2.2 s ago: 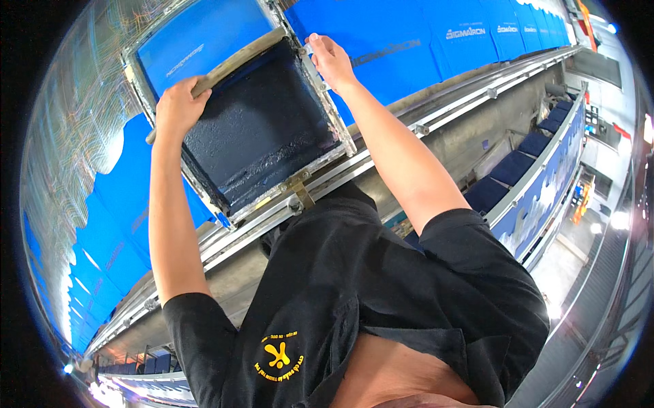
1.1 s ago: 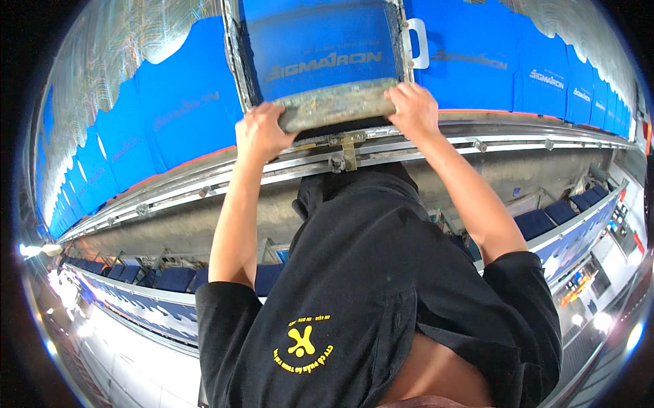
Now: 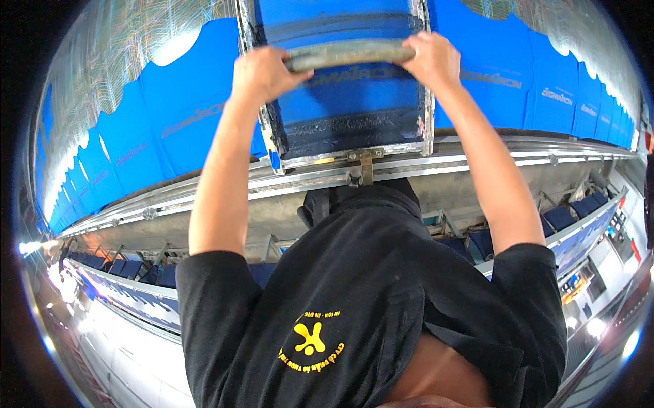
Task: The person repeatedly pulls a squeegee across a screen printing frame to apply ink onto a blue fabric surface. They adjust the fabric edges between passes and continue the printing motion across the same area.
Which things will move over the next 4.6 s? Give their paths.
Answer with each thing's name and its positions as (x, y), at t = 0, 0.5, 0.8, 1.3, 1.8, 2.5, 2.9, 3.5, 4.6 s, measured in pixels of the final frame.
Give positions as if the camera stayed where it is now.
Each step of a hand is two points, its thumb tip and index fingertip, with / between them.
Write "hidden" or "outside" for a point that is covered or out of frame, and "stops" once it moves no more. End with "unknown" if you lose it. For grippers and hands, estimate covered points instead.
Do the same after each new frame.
wooden squeegee: (345, 54) (352, 111) (348, 28) (348, 61) (360, 125) (250, 152) (208, 165) (206, 168) (338, 143)
screen printing frame: (342, 56) (342, 56) (342, 56) (342, 56) (342, 56) (209, 88) (163, 113) (152, 124) (294, 88)
left hand: (310, 76)/(283, 64) (314, 132)/(285, 121) (305, 47)/(272, 45) (310, 83)/(285, 70) (316, 150)/(302, 124) (244, 165)/(243, 145) (207, 179)/(203, 158) (206, 181)/(205, 162) (323, 155)/(335, 138)
right hand: (394, 57)/(407, 49) (397, 112)/(410, 101) (389, 35)/(407, 28) (397, 64)/(406, 50) (430, 79)/(437, 69) (331, 31)/(339, 22) (267, 51)/(282, 37) (283, 40)/(295, 34) (436, 44)/(442, 41)

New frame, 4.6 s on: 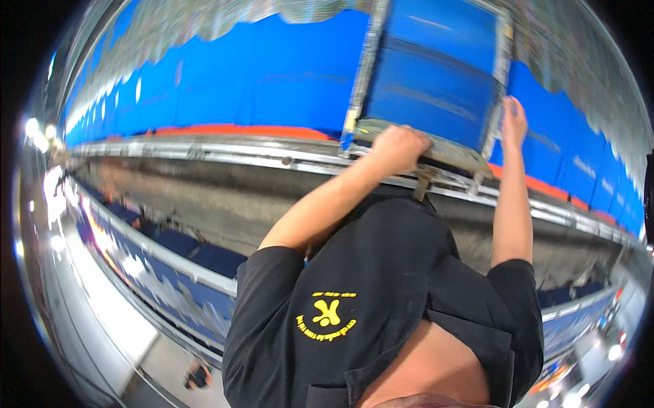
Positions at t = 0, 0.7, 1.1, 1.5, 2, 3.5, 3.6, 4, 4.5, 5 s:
wooden squeegee: (424, 148) (440, 86) (436, 100) (418, 143) (415, 146) (464, 90) (464, 80) (461, 56) (451, 44) (449, 45)
screen printing frame: (433, 80) (437, 82) (439, 83) (436, 78) (446, 84) stops
left hand: (410, 153)/(421, 143) (424, 88)/(439, 76) (420, 104)/(434, 92) (399, 154)/(421, 137) (396, 157)/(418, 139) (459, 103)/(456, 89) (458, 91)/(454, 75) (449, 55)/(445, 39) (451, 32)/(444, 23) (458, 36)/(453, 36)
right hand: (506, 98)/(509, 98) (520, 100)/(503, 99) (521, 100)/(503, 97) (520, 102)/(503, 100) (491, 159)/(477, 157) (522, 202)/(508, 191) (522, 204)/(508, 193) (515, 240)/(504, 229) (520, 241)/(508, 231) (535, 239)/(522, 227)

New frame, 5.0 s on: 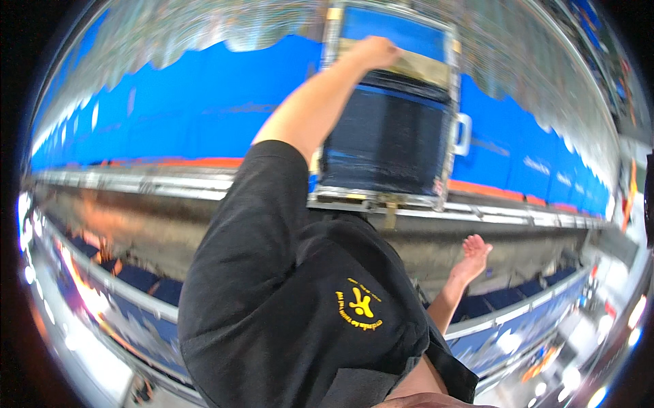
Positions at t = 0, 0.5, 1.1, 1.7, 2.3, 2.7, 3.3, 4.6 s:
left hand: (406, 56)/(401, 56) (311, 193)/(315, 148) (192, 147)/(190, 149) (197, 139)/(195, 143) (194, 137)/(196, 141) (202, 151)/(199, 150) (191, 147)/(188, 149) (192, 127)/(195, 128)
right hand: (490, 247)/(476, 238) (334, 119)/(287, 139) (205, 152)/(209, 157) (193, 161)/(205, 156) (208, 147)/(214, 156) (209, 141)/(214, 149) (221, 144)/(228, 151) (194, 131)/(200, 136)

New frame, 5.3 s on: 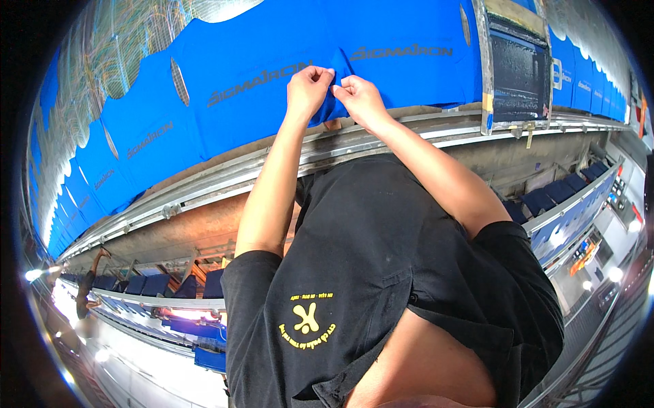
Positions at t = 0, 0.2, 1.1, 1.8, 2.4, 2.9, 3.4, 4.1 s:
blue printed fabric panel: (402, 50) (403, 50) (405, 45) (397, 37) (393, 33) (397, 40) (403, 46) (405, 48)
left hand: (334, 70)/(327, 77) (341, 58)/(331, 65) (326, 59)/(335, 51) (339, 64)/(339, 60) (342, 57)/(348, 54) (342, 71)/(330, 78) (330, 86)/(323, 91) (336, 83)/(330, 88)
right hand: (332, 87)/(334, 90) (330, 92)/(339, 94) (326, 88)/(339, 85) (341, 101)/(353, 108) (357, 98)/(365, 98) (340, 106)/(340, 102) (352, 92)/(362, 91) (333, 104)/(338, 106)

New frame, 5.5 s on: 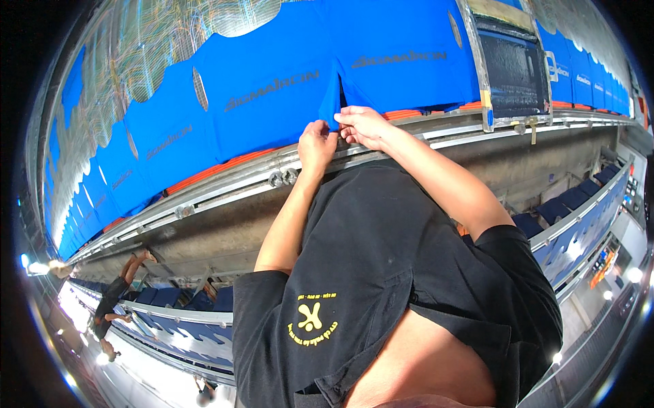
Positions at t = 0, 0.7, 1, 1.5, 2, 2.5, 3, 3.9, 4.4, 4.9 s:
left hand: (334, 130)/(325, 130) (324, 132)/(314, 133) (334, 142)/(324, 138) (350, 144)/(345, 138) (349, 128)/(344, 126) (351, 127)/(344, 126) (355, 123)/(344, 125) (360, 119)/(347, 121) (348, 120)/(339, 123) (329, 124)/(324, 127)
right hand: (335, 115)/(337, 117) (320, 99)/(325, 107) (334, 104)/(332, 104) (350, 100)/(360, 102) (349, 100)/(355, 103) (350, 110)/(355, 112) (360, 112)/(365, 111) (391, 88)/(396, 91) (341, 96)/(349, 94) (344, 89)/(351, 88)

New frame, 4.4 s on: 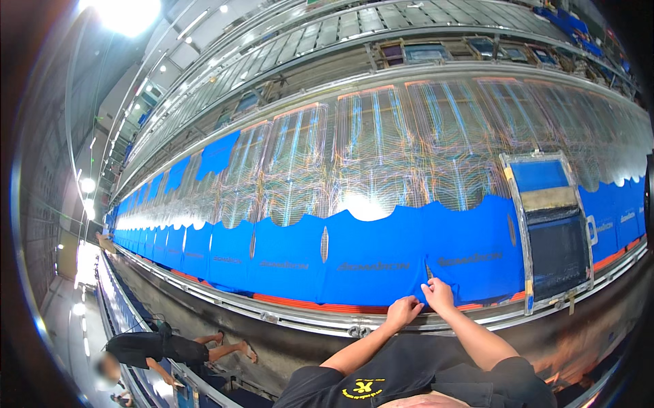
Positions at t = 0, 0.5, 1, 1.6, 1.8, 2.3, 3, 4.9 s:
left hand: (423, 304)/(417, 305) (410, 304)/(405, 305) (410, 300)/(405, 303) (406, 297)/(401, 300) (406, 292)/(402, 295) (415, 275)/(421, 260) (422, 283)/(426, 261) (429, 295)/(425, 295)
right hand: (423, 285)/(430, 284) (427, 279)/(433, 279) (427, 270)/(430, 273) (422, 267)/(424, 268) (423, 267)/(425, 268) (424, 290)/(425, 294) (429, 300)/(427, 301) (427, 288)/(435, 288)

